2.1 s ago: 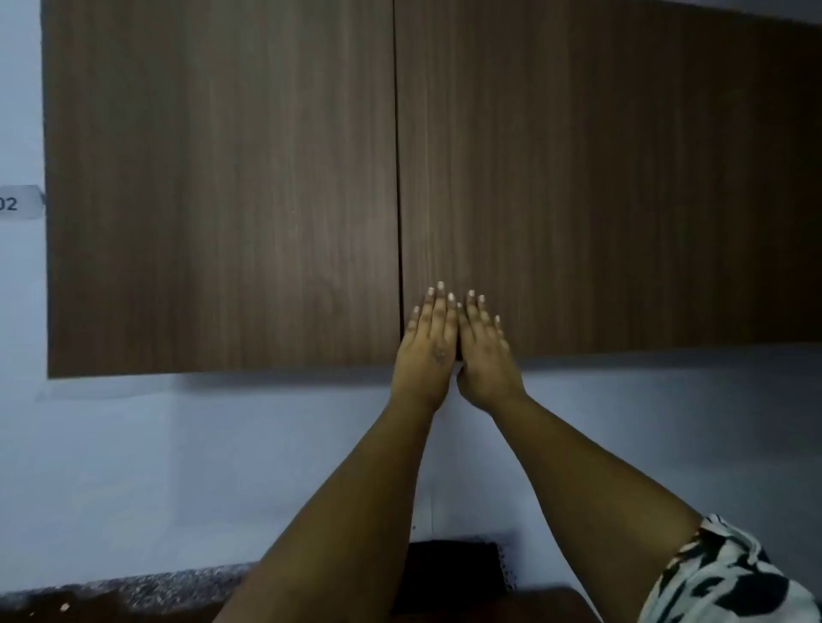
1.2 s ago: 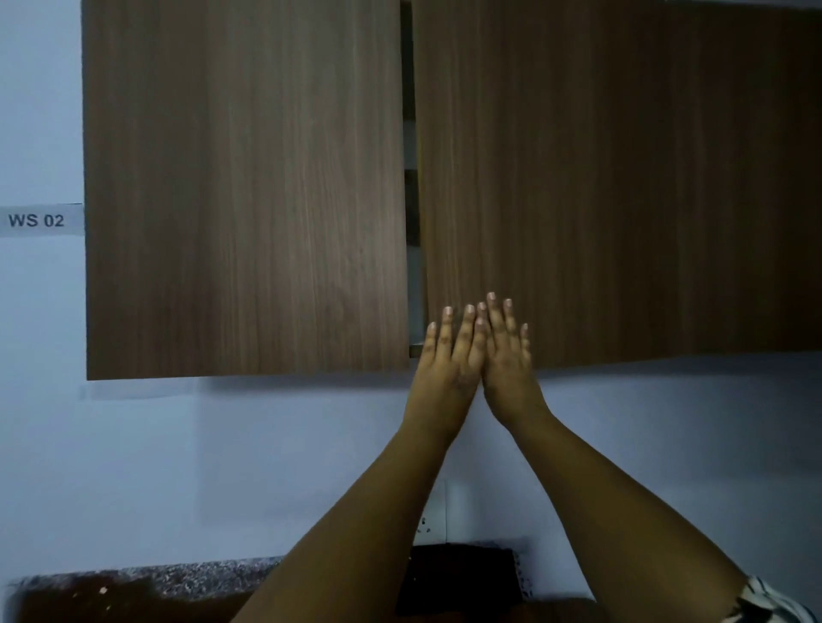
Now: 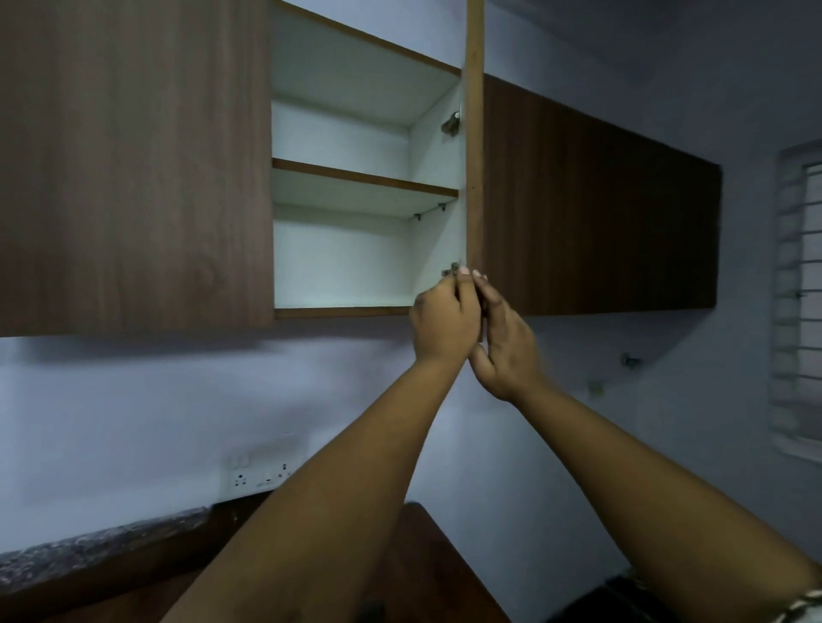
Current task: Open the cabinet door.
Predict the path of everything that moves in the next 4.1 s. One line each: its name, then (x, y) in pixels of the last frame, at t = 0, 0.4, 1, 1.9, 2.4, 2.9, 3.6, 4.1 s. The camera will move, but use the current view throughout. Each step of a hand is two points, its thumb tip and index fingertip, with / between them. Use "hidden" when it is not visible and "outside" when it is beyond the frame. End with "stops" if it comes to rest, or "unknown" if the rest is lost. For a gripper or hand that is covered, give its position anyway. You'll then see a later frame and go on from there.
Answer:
wooden cabinet door with white inner face: (474, 148) (555, 164) (592, 177) (530, 201) stops
wooden cabinet door with white inner face: (135, 164) (135, 164) (135, 164) (135, 164) (135, 164) (101, 182) (41, 129) outside
left hand: (460, 267)/(470, 299) (611, 312)/(603, 323) (672, 335)/(651, 323) (392, 344)/(367, 290) (222, 338)/(237, 284) (234, 317)/(235, 283) (165, 328)/(170, 274) outside
right hand: (464, 329)/(476, 270) (599, 305)/(614, 264) (655, 320)/(658, 284) (413, 329)/(419, 281) (268, 312)/(277, 273) (262, 276)/(268, 277) (204, 266)/(231, 266) outside

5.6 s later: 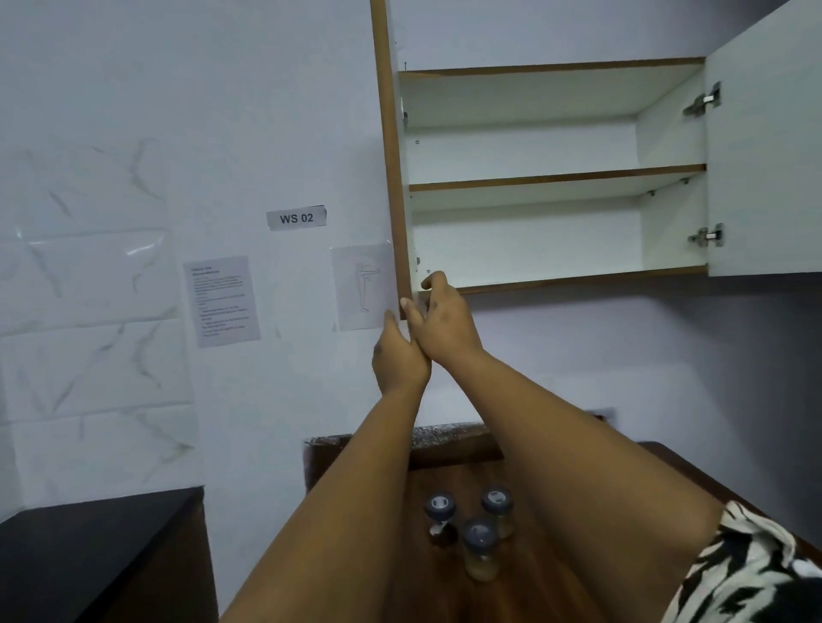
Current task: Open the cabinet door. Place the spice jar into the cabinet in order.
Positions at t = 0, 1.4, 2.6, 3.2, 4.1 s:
wooden cabinet door with white inner face: (393, 154) hidden (401, 292) stops
grey-lidded garam masala jar: (480, 548) (480, 548) (482, 413) (495, 398) (499, 381)
left hand: (411, 315)/(405, 312) (497, 527)/(459, 522) (492, 419)/(473, 407) (515, 409)/(483, 385) (511, 388)/(490, 367)
right hand: (407, 298)/(424, 287) (529, 540)/(534, 517) (473, 396)/(478, 393) (482, 384)/(492, 383) (506, 360)/(495, 375)

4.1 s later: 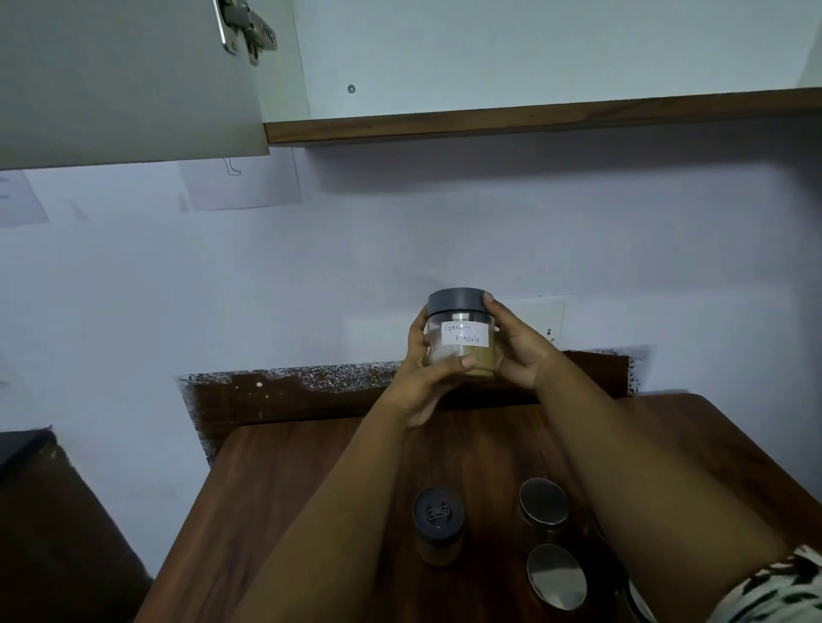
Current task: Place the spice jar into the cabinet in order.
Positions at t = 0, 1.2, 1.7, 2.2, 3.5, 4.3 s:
grey-lidded garam masala jar: (460, 334) (432, 110) (393, 50) (319, 72) stops
left hand: (474, 366)/(442, 308) (418, 165)/(390, 100) (355, 118)/(345, 122) (348, 126)/(343, 124) stops
right hand: (476, 299)/(454, 320) (469, 62)/(437, 74) (393, 8)/(408, 11) (320, 34)/(336, 40) (306, 36)/(329, 35) (306, 30)/(344, 4)

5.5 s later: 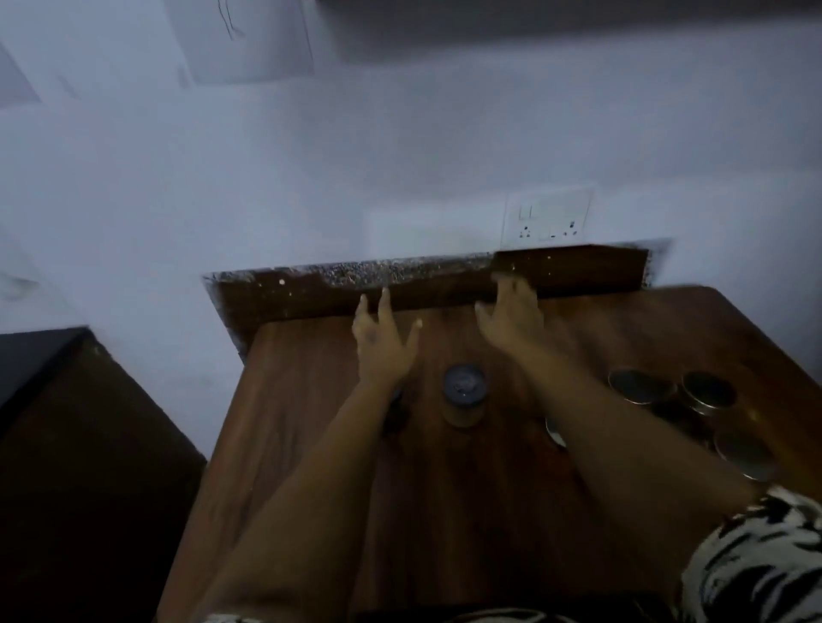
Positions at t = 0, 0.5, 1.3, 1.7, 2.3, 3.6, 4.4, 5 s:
grey-lidded coriander powder jar: (465, 394) (457, 389) (455, 327) (453, 301) (470, 257) outside outside outside
left hand: (418, 321)/(384, 291) (431, 408)/(411, 371) (465, 358)/(439, 311) (468, 345)/(442, 291) (470, 298)/(438, 234) outside outside outside
right hand: (479, 301)/(499, 276) (435, 401)/(471, 358) (436, 306)/(447, 294) (440, 281)/(449, 268) (503, 215)/(478, 226) outside outside outside

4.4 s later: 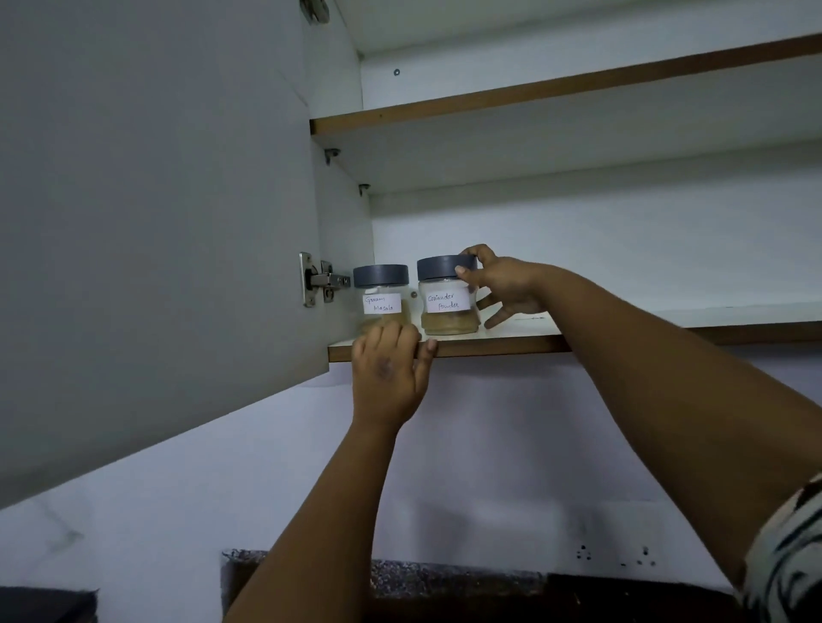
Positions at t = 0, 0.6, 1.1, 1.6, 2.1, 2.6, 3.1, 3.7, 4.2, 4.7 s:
left hand: (422, 336)/(408, 349) (420, 335)/(411, 346) (421, 335)/(412, 346) (421, 338)/(411, 347) (421, 340)/(412, 348) (443, 391)/(413, 362) outside outside outside outside
right hand: (454, 272)/(457, 261) (438, 271)/(453, 264) (438, 272)/(449, 265) (436, 270)/(448, 263) (477, 305)/(511, 271) (534, 385)/(546, 338) outside outside outside outside/(487, 622)

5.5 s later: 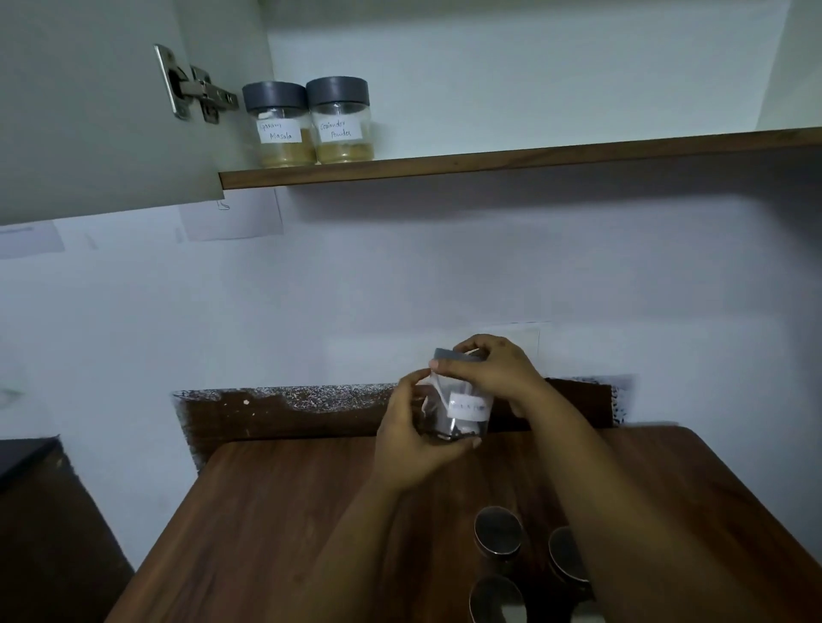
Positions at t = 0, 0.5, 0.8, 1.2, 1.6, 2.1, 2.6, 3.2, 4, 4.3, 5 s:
grey-lidded black pepper jar: (456, 396) (457, 354) (461, 340) (450, 303) (421, 58) (418, 113) (402, 120) (400, 119) (400, 119) (400, 119) hidden
left hand: (475, 437)/(434, 372) (475, 394)/(424, 329) (465, 377)/(428, 319) (447, 337)/(416, 277) (417, 119)/(373, 27) (323, 131)/(323, 144) (330, 153)/(329, 163) (329, 152)/(329, 162) (350, 209)/(335, 182) (414, 411)/(400, 377) outside/(466, 621)
right hand: (430, 360)/(450, 353) (481, 306)/(463, 310) (490, 297)/(463, 310) (453, 342)/(477, 252) (426, 106)/outside (423, 145)/(446, 62) (405, 146)/(433, 71) (414, 157)/(446, 65) (451, 238)/(452, 206) (496, 413)/(502, 388) outside/(485, 566)

